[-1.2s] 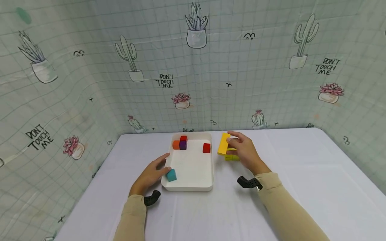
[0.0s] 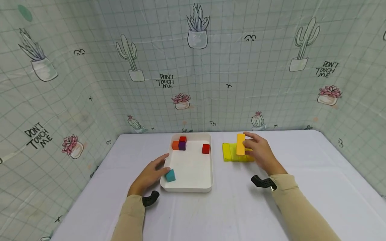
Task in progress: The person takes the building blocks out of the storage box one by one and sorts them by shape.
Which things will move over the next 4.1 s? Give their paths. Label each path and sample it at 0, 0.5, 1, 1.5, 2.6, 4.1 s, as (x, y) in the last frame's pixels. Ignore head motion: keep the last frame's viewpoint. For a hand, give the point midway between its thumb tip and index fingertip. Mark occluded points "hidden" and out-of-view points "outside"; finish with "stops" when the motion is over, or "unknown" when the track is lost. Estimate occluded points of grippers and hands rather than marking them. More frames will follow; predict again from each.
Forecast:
orange-yellow rectangular block: (241, 144) (246, 144) (251, 145) (255, 147) (257, 150) (255, 151)
right hand: (245, 136) (250, 136) (254, 136) (258, 138) (259, 141) (250, 135)

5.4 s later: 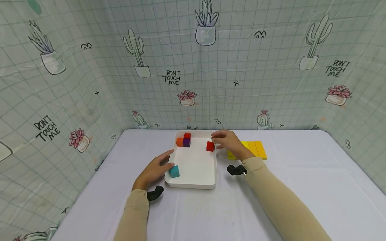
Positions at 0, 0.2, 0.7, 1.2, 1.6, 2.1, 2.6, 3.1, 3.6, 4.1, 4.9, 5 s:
red cube: (210, 146) (210, 146) (210, 147) (210, 146) (210, 147) (207, 145) (205, 140) (208, 139) (213, 138) (217, 140) (223, 144) (225, 144)
right hand: (213, 138) (211, 138) (210, 140) (210, 142) (211, 143) (209, 140) (209, 135) (212, 134) (217, 134) (221, 135) (228, 138) (229, 139)

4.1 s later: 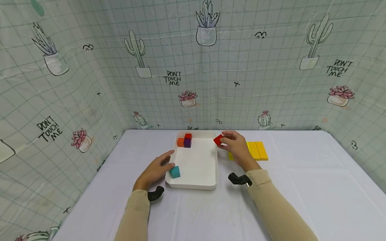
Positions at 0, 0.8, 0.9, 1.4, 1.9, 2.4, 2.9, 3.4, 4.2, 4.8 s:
red cube: (218, 141) (224, 144) (226, 144) (231, 148) (235, 157) (234, 162) (234, 165) stops
right hand: (222, 136) (229, 139) (230, 139) (235, 142) (237, 152) (236, 158) (235, 160) (235, 160) (236, 161) (231, 149)

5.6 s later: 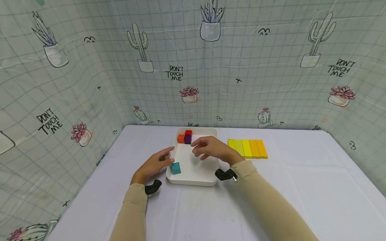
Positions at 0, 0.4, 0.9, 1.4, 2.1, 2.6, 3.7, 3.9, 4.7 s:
teal cube: (176, 168) (176, 168) (176, 168) (176, 168) (177, 168) (179, 167) (184, 157) (186, 155) (192, 151)
right hand: (194, 149) (186, 159) (181, 165) (180, 166) (181, 166) (182, 165) (187, 155) (189, 153) (195, 148)

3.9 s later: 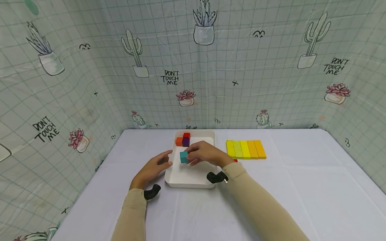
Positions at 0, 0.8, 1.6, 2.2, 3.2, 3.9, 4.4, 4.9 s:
teal cube: (184, 157) (190, 153) (199, 150) (209, 148) (234, 155) (243, 163) stops
right hand: (187, 155) (193, 150) (203, 147) (212, 145) (238, 152) (246, 159) (245, 161) (243, 163)

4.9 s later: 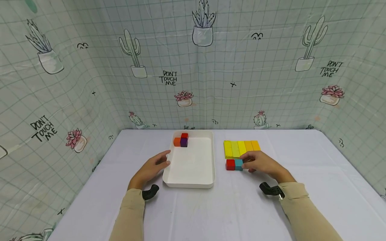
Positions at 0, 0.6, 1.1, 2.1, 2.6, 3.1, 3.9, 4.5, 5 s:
right hand: (240, 162) (240, 162) (240, 162) (235, 148) (209, 140) (200, 139) (191, 141) (188, 142) (188, 142)

